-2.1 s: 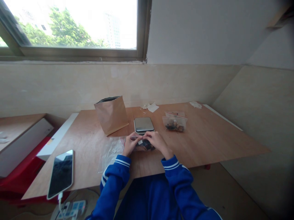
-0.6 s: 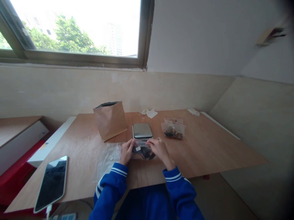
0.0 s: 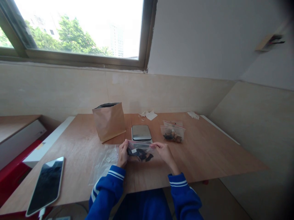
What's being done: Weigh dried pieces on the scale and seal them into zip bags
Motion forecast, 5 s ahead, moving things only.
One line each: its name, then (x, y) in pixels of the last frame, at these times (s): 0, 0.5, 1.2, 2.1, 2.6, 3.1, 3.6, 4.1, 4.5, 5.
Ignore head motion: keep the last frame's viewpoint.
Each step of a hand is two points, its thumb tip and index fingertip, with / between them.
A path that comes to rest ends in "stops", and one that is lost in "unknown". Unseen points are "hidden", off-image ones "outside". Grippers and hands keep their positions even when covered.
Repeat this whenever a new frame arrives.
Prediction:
clear zip bag filled with dark dried pieces: (141, 152) (169, 147) (173, 141) (175, 142) stops
brown kraft pouch with red label: (110, 122) (110, 122) (112, 122) (119, 136) (120, 138) (121, 137) (121, 135) (120, 131) stops
bunch of brown dried peel pieces: hidden hidden hidden hidden hidden hidden (127, 144) (144, 138) (141, 131) (140, 130)
left hand: (127, 140)/(132, 146) (130, 137)/(138, 142) (102, 113)/(103, 115) (115, 145)/(117, 140) (119, 148)/(121, 143) (118, 145)/(120, 140) (118, 142)/(121, 137) (114, 133)/(114, 129) (113, 127)/(112, 127) (114, 128)/(112, 128)
right hand: (152, 144)/(149, 146) (180, 133)/(176, 137) (169, 140)/(172, 134) (122, 147)/(119, 147) (114, 145)/(110, 140) (124, 147)/(116, 143) (126, 149)/(121, 145) (145, 141)/(143, 140) (140, 130)/(139, 128) (142, 127)/(141, 124)

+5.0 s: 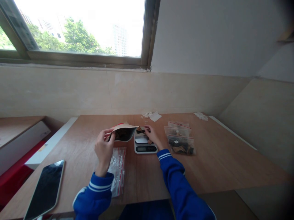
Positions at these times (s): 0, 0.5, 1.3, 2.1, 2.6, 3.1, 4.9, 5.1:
brown kraft pouch with red label: (122, 132) (123, 132) (123, 133) (124, 132) (123, 133) (124, 133) (122, 139) (122, 139)
left hand: (114, 132)/(113, 131) (114, 133)/(113, 133) (115, 133)/(114, 133) (115, 134)/(114, 133) (115, 135)/(114, 134) (116, 135)/(114, 133) (117, 150)/(116, 147) (116, 149)/(115, 146)
right hand: (145, 129)/(144, 126) (149, 139)/(151, 132) (153, 132)/(150, 130) (148, 135)/(145, 135) (150, 129)/(149, 130) (142, 128)/(142, 130) (115, 142)/(113, 140) (120, 147)/(115, 142)

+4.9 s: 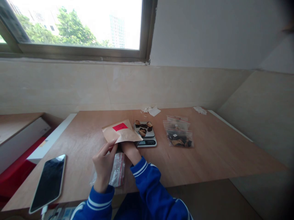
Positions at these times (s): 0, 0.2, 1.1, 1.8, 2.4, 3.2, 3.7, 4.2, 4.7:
brown kraft pouch with red label: (121, 133) (122, 133) (121, 129) (117, 125) (115, 121) (124, 135) (123, 135) (122, 132) (122, 127)
left hand: (117, 144)/(116, 141) (116, 143)/(115, 140) (111, 128)/(110, 128) (108, 118)/(107, 116) (100, 115)/(98, 114) (121, 151)/(119, 153) (121, 150)/(119, 152) (115, 143)/(113, 144) (110, 129)/(108, 129)
right hand: (115, 137)/(113, 134) (120, 141)/(115, 137) (155, 131)/(156, 131) (162, 136)/(160, 137) (161, 136)/(159, 137) unknown

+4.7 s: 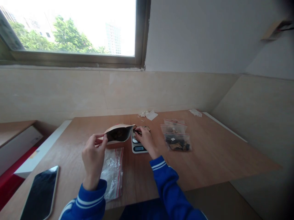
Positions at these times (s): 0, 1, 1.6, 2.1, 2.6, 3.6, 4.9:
brown kraft pouch with red label: (119, 133) (119, 132) (121, 136) (120, 140) (119, 141) (109, 123) (109, 123)
clear zip bag with red seal and white sticker: hidden hidden hidden hidden hidden (111, 172) (127, 160)
left hand: (107, 136)/(105, 136) (107, 134)/(105, 137) (112, 141)/(111, 144) (115, 156)/(114, 155) (114, 157)/(113, 157) unknown
right hand: (136, 133)/(136, 131) (158, 141)/(154, 142) (151, 146)/(145, 145) (118, 152)/(114, 152) (111, 148)/(108, 146) (119, 167)/(123, 160) (131, 157)/(134, 155)

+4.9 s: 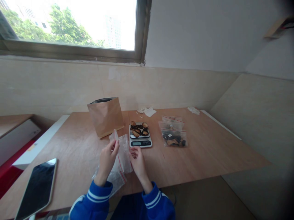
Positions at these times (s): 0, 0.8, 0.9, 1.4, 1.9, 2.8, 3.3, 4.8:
clear zip bag with red seal and white sticker: (124, 153) (154, 141) (154, 141) (133, 138) (128, 142) (125, 146) stops
stack of empty clear zip bags: (112, 169) (109, 167) (109, 167) (103, 164) stops
left hand: (119, 142)/(118, 149) (117, 163)/(114, 168) (116, 161)/(114, 165) (134, 147)/(136, 150) (122, 138)/(120, 149) (121, 141)/(121, 151) stops
right hand: (129, 151)/(131, 149) (163, 146)/(165, 143) (163, 146)/(165, 142) (137, 147)/(136, 144) (147, 134)/(144, 132) (144, 133)/(144, 129) (144, 134)/(144, 132) (132, 133)/(135, 132)

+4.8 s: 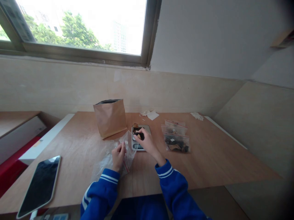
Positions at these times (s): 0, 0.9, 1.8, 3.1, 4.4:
bunch of brown dried peel pieces: (139, 133) (135, 130) (128, 143) (125, 148) (123, 152)
left hand: (124, 143)/(124, 153) (118, 143)/(121, 154) stops
right hand: (135, 135)/(138, 135) (135, 135)/(133, 133) (124, 139)/(124, 137) (138, 129)/(137, 130) (125, 131)/(125, 130)

